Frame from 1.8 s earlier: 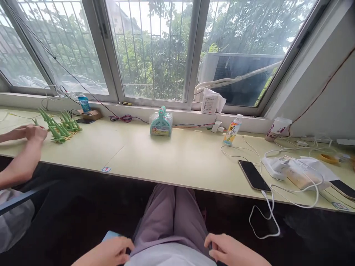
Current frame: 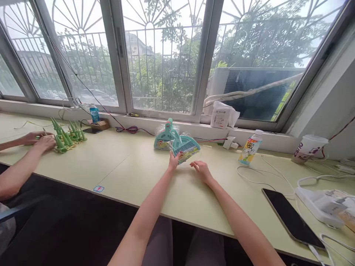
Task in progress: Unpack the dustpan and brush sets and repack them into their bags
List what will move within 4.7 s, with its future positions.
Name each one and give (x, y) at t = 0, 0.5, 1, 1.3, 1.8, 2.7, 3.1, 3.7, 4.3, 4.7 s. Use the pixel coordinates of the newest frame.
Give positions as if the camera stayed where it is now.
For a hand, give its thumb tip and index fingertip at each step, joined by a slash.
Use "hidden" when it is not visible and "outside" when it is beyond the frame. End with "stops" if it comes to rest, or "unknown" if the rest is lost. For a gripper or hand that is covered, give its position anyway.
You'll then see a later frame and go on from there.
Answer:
mint green dustpan: (184, 146) (196, 150) (191, 155) (204, 152) (194, 154) (199, 164) (194, 162) (195, 170) (208, 174) (207, 176)
mint green hand brush with blue bristles: (183, 145) (196, 149) (190, 153) (203, 150) (193, 153) (195, 163) (223, 158) (224, 175) (208, 176) (206, 176)
colorful paper label card: (187, 154) (198, 158) (196, 160) (207, 157) (199, 159) (261, 176) stops
clear plastic bag: (183, 145) (195, 149) (177, 146) (147, 149) (139, 168) stops
left hand: (181, 151)/(177, 151) (188, 157)/(191, 156) (167, 146)/(171, 146) (146, 156)/(137, 155) (188, 155)/(187, 153) (192, 159)/(194, 157) (184, 156)/(186, 156) (185, 162)/(183, 165) (196, 167)/(193, 175) (188, 167)/(192, 159)
right hand: (192, 160)/(189, 165) (200, 157)/(201, 156) (199, 158)/(202, 157) (210, 157)/(212, 159) (201, 157)/(203, 159) (200, 157)/(200, 161) (224, 152)/(217, 155) (218, 171)/(220, 169) (206, 166)/(207, 167) (199, 168)/(201, 169)

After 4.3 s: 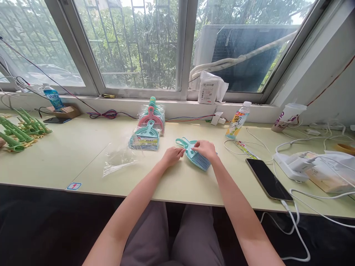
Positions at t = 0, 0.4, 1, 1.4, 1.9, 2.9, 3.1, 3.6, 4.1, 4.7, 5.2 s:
mint green dustpan: (196, 154) (195, 155) (194, 156) (194, 156) (194, 147) (184, 143) (185, 143) (185, 143) (184, 143) (189, 143) (185, 143)
mint green hand brush with blue bristles: (196, 155) (195, 155) (194, 157) (194, 156) (193, 147) (183, 144) (184, 144) (184, 144) (184, 144) (186, 140) (183, 140)
colorful paper label card: (246, 151) (246, 151) (246, 151) (246, 151) (246, 151) (240, 148) (238, 145) (237, 145) (234, 140) (185, 150) (184, 149)
left hand: (183, 149)/(181, 157) (175, 149)/(179, 141) (177, 149)/(183, 150) (178, 148)/(184, 152) (180, 141)/(177, 130) (176, 141)/(177, 137) (178, 140)/(178, 136) (178, 140)/(179, 135) (179, 140)/(179, 136) (179, 137)/(183, 139) (180, 148)/(179, 138)
right hand: (193, 147)/(195, 147) (187, 150)/(188, 150) (185, 151)/(186, 151) (184, 151)/(186, 151) (189, 139)/(190, 139) (231, 146)/(233, 144) (231, 145)/(232, 144) (233, 149)/(239, 144) (232, 142)/(236, 143) (179, 152)/(179, 150) (181, 149)/(183, 145)

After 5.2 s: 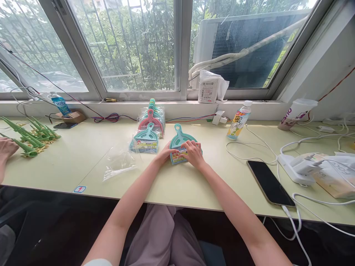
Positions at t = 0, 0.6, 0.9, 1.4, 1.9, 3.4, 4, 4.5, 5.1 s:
mint green dustpan: (184, 146) (180, 141) (182, 140) (185, 139) (188, 137) (179, 145) (181, 143) (179, 146) (183, 139)
mint green hand brush with blue bristles: (182, 143) (178, 140) (180, 138) (183, 138) (187, 135) (177, 144) (179, 141) (177, 144) (181, 138)
colorful paper label card: (180, 155) (180, 151) (182, 149) (186, 149) (188, 146) (179, 152) (182, 151) (180, 153) (183, 148)
clear plastic bag: (120, 163) (120, 163) (120, 163) (118, 146) (140, 141) (160, 129) (148, 131) (163, 129) (172, 126)
left hand: (179, 152)/(178, 142) (176, 147)/(174, 138) (150, 144)/(145, 134) (125, 142)/(126, 138) (145, 140)/(139, 138) (163, 139)/(166, 138) (146, 136)/(148, 135) (166, 139)/(167, 138) (154, 135)/(144, 132)
right hand: (180, 152)/(182, 149) (183, 148)/(185, 146) (187, 147)/(187, 143) (189, 145)/(190, 143) (191, 144)/(193, 141) (183, 150)/(184, 147) (185, 147)/(187, 145) (183, 149)/(184, 146) (186, 146)/(187, 143)

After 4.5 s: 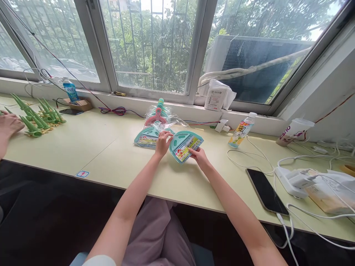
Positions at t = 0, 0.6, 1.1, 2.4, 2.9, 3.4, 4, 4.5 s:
mint green dustpan: (185, 145) (189, 139) (188, 139) (194, 133) stops
mint green hand brush with blue bristles: (183, 143) (188, 138) (187, 138) (194, 133) (193, 136) (190, 132) stops
colorful paper label card: (188, 149) (192, 145) (191, 146) (193, 143) (193, 145) (190, 141) stops
clear plastic bag: (171, 127) (180, 125) (183, 130) (193, 125) (193, 129) (191, 126) (193, 129) (192, 130)
left hand: (172, 137)/(174, 137) (162, 131)/(151, 127) (176, 136)/(176, 131) (182, 143)/(180, 133) (182, 143)/(181, 135) (178, 140)/(177, 131) (183, 141)/(179, 132) (181, 137)/(182, 134)
right hand: (188, 148)/(189, 146) (192, 145)/(193, 143) (191, 146)/(192, 145) (205, 141)/(204, 140) (205, 142)/(204, 143) (195, 144)/(196, 140) stops

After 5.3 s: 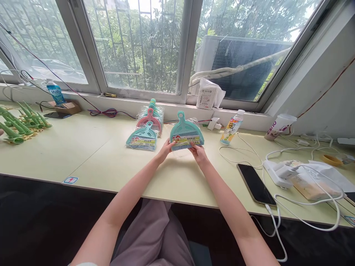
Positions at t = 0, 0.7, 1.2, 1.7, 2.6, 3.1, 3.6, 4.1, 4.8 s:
mint green dustpan: (186, 134) (185, 134) (185, 135) (174, 134) (175, 140) (176, 144) (180, 140) (183, 141) (181, 138)
mint green hand brush with blue bristles: (185, 132) (185, 133) (185, 134) (173, 133) (175, 139) (175, 142) (180, 139) (183, 139) (181, 136)
colorful paper label card: (186, 140) (186, 141) (186, 142) (176, 140) (177, 145) (177, 147) (182, 146) (183, 148) (180, 144)
clear plastic bag: (186, 132) (185, 134) (185, 135) (174, 135) (176, 140) (177, 144) (180, 140) (183, 141) (181, 137)
left hand: (177, 141)/(177, 137) (178, 144)/(177, 139) (178, 144)/(176, 141) (167, 142)/(167, 137) unknown
right hand: (191, 141)/(192, 139) (191, 142)/(192, 139) (191, 142)/(192, 140) (197, 144)/(193, 143) (191, 145)/(190, 146) (192, 144)/(191, 146) (195, 141)/(195, 143) (194, 144)/(198, 141) (186, 147)/(188, 143)

